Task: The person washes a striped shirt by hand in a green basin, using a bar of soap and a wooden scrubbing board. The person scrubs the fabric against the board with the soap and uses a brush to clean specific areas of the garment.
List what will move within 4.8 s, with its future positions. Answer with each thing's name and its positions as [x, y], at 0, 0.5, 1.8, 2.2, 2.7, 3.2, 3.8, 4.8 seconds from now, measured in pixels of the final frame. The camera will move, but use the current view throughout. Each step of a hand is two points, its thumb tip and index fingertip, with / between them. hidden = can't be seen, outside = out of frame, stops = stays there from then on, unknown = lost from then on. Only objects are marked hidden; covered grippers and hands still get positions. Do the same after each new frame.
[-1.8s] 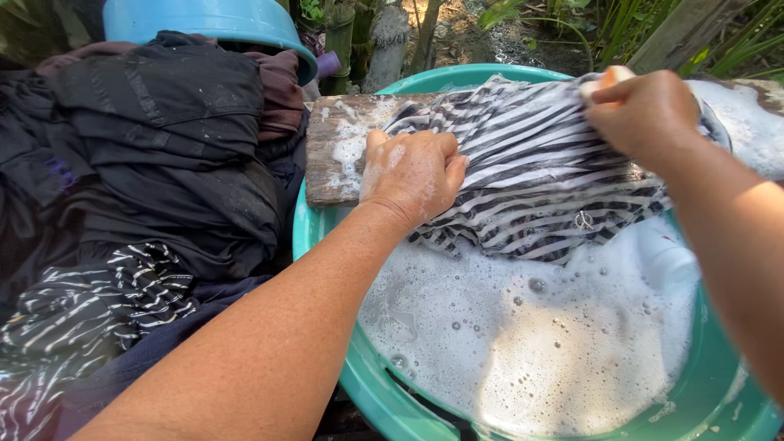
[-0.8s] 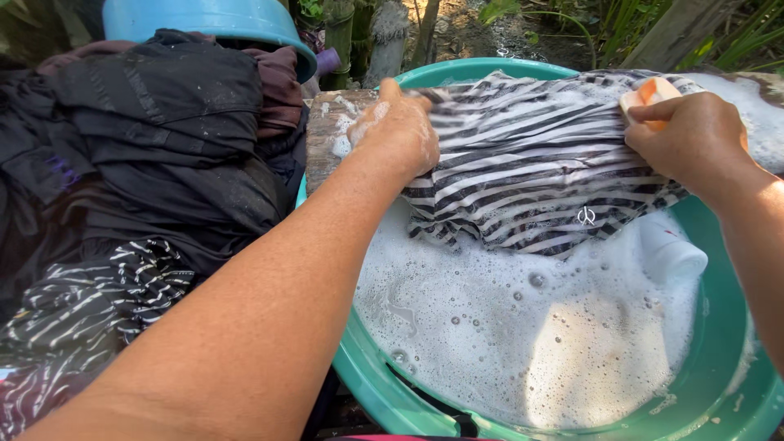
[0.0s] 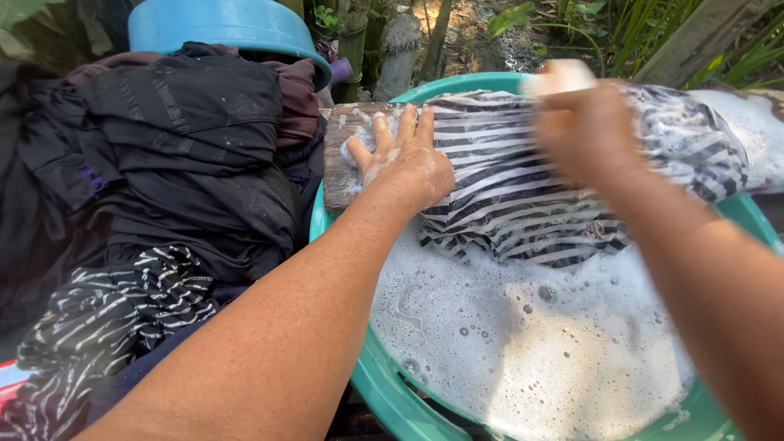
black and white striped shirt: [539, 184] [538, 183] [545, 182] [546, 185] [548, 183] [551, 182] [593, 165] [605, 165]
white and orange scrub brush: [560, 82] [561, 91] [589, 115] [600, 121] [594, 113] [584, 109] [471, 124] [487, 136]
right hand: [518, 139]/[528, 120] [536, 142]/[549, 129] [557, 150]/[559, 134] [565, 160]/[558, 142] [568, 153]/[565, 132] [562, 147]/[559, 128] [490, 163]/[478, 147] [516, 179]/[511, 164]

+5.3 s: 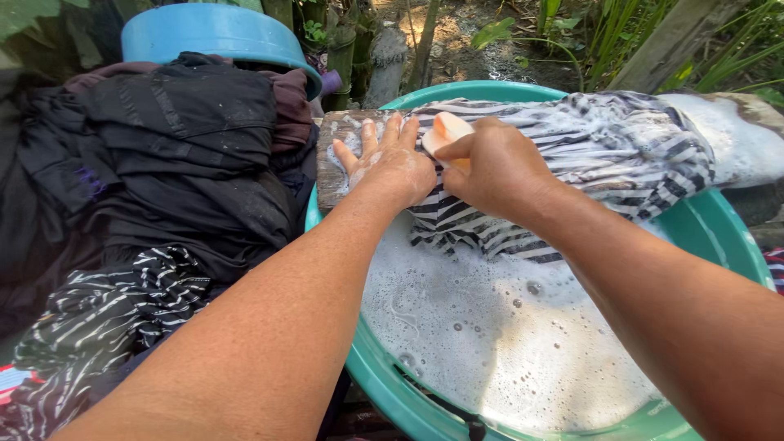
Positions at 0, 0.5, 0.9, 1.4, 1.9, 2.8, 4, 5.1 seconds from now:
black and white striped shirt: [566, 165] [565, 161] [583, 161] [530, 175] [521, 182] [532, 179] [566, 167] [567, 169]
white and orange scrub brush: [448, 135] [456, 128] [479, 150] [567, 134] [535, 120] [609, 119] [465, 137] [457, 134]
left hand: [411, 168]/[413, 119] [411, 172]/[413, 117] [411, 159]/[415, 115] [485, 197]/[493, 188] [481, 187]/[482, 180] [456, 218]/[431, 146] [451, 217]/[429, 140] [444, 219]/[425, 145]
right hand: [479, 168]/[471, 155] [473, 162]/[477, 147] [503, 189]/[504, 176] [569, 175]/[563, 155] [539, 174]/[534, 159] [579, 149]/[583, 139] [476, 182]/[472, 170] [469, 172]/[468, 159]

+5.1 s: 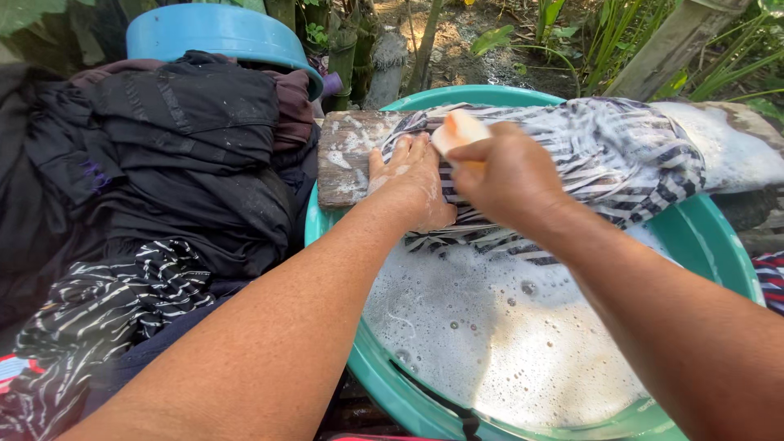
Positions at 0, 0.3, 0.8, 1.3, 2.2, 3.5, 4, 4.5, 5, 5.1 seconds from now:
black and white striped shirt: [570, 172] [532, 178] [501, 188] [587, 172] [533, 182] [527, 207] [559, 177] [564, 175] [524, 192] [566, 176]
white and orange scrub brush: [461, 134] [585, 121] [508, 134] [487, 140] [570, 136] [499, 117] [445, 135] [454, 128] [509, 107] [452, 132]
left hand: [445, 218]/[429, 144] [450, 212]/[431, 142] [451, 214]/[431, 144] [448, 216]/[435, 149] [493, 198]/[498, 203] [438, 171]/[407, 128] [425, 172]/[414, 133] [417, 180]/[412, 136] stops
right hand: [472, 172]/[470, 159] [561, 155]/[564, 145] [510, 172]/[530, 156] [501, 177]/[502, 170] [568, 177]/[564, 149] [506, 154]/[524, 140] [455, 176]/[461, 151] [470, 166]/[470, 153] [496, 149]/[496, 136] [465, 171]/[463, 157]

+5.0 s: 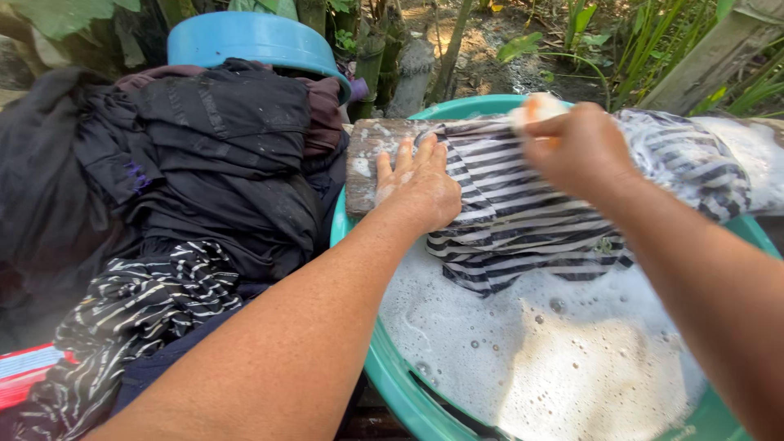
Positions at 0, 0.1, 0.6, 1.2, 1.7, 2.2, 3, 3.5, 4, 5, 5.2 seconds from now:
black and white striped shirt: [551, 202] [597, 187] [564, 196] [561, 194] [584, 189] [589, 189] [560, 196] [561, 200] [569, 197] [555, 197] [548, 219]
white and orange scrub brush: [538, 114] [477, 139] [591, 116] [592, 117] [470, 142] [479, 133] [585, 117] [583, 124] [636, 149] [542, 89] [511, 119]
left hand: [442, 189]/[440, 146] [442, 184]/[439, 144] [439, 188]/[437, 144] [436, 187]/[439, 142] [442, 187]/[438, 143] [435, 190]/[438, 148] [437, 185]/[441, 145] [437, 185]/[441, 144] [482, 210]/[487, 202] [431, 120]/[431, 120] [409, 131]/[407, 120]
right hand: [523, 157]/[522, 144] [490, 179]/[488, 164] [573, 149]/[578, 132] [570, 151]/[580, 134] [475, 182]/[471, 167] [486, 175]/[482, 159] [563, 154]/[583, 137] [560, 165]/[564, 154] [624, 184]/[625, 167] [529, 131]/[523, 114] [523, 153]/[528, 141]

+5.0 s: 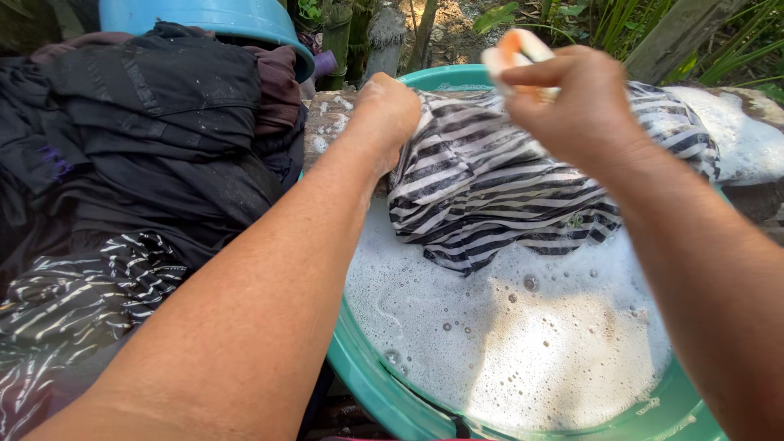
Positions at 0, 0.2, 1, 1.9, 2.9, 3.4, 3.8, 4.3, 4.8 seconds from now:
black and white striped shirt: [533, 178] [526, 200] [519, 188] [537, 177] [530, 175] [532, 180] [561, 168] [557, 166] [566, 164]
white and orange scrub brush: [519, 64] [489, 98] [484, 78] [573, 82] [551, 77] [539, 86] [442, 115] [433, 110] [450, 91]
left hand: [406, 98]/[407, 98] [383, 110]/[381, 98] [387, 105]/[373, 106] [381, 109]/[369, 109] [377, 112]/[365, 111] [378, 114]/[365, 112] [383, 119]/[370, 115] [388, 116]/[374, 114] [401, 89]/[408, 91]
right hand: [506, 108]/[500, 90] [502, 133]/[506, 121] [472, 127]/[477, 112] [544, 116]/[548, 105] [520, 109]/[528, 99] [513, 116]/[521, 105] [444, 151]/[453, 136] [450, 145]/[462, 125] [451, 125]/[445, 103]

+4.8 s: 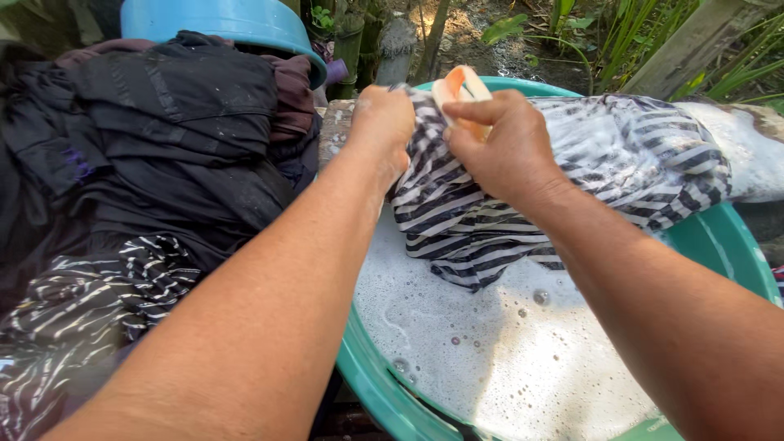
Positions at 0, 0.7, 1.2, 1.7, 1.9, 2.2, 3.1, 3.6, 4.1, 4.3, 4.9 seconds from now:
black and white striped shirt: [576, 172] [581, 172] [569, 172] [574, 170] [535, 202] [529, 194] [545, 186] [543, 181] [560, 169] [540, 177] [539, 184]
white and orange scrub brush: [462, 98] [467, 122] [425, 124] [447, 99] [489, 98] [479, 83] [582, 96] [556, 99] [437, 119] [626, 97] [597, 93]
left hand: [412, 95]/[419, 97] [375, 115]/[364, 111] [386, 114]/[374, 107] [399, 128]/[392, 122] [389, 143]/[382, 127] [395, 136]/[388, 131] [439, 138]/[412, 135] [394, 104]/[387, 96] [384, 116]/[376, 111] [379, 113]/[371, 101] [388, 142]/[389, 111]
right hand: [462, 132]/[456, 109] [477, 161]/[507, 135] [446, 157]/[446, 144] [459, 152]/[457, 140] [485, 134]/[495, 128] [473, 129]/[476, 120] [564, 110]/[575, 97] [550, 138]/[558, 128] [455, 158]/[467, 142] [586, 121]/[604, 115] [564, 122]/[575, 114]

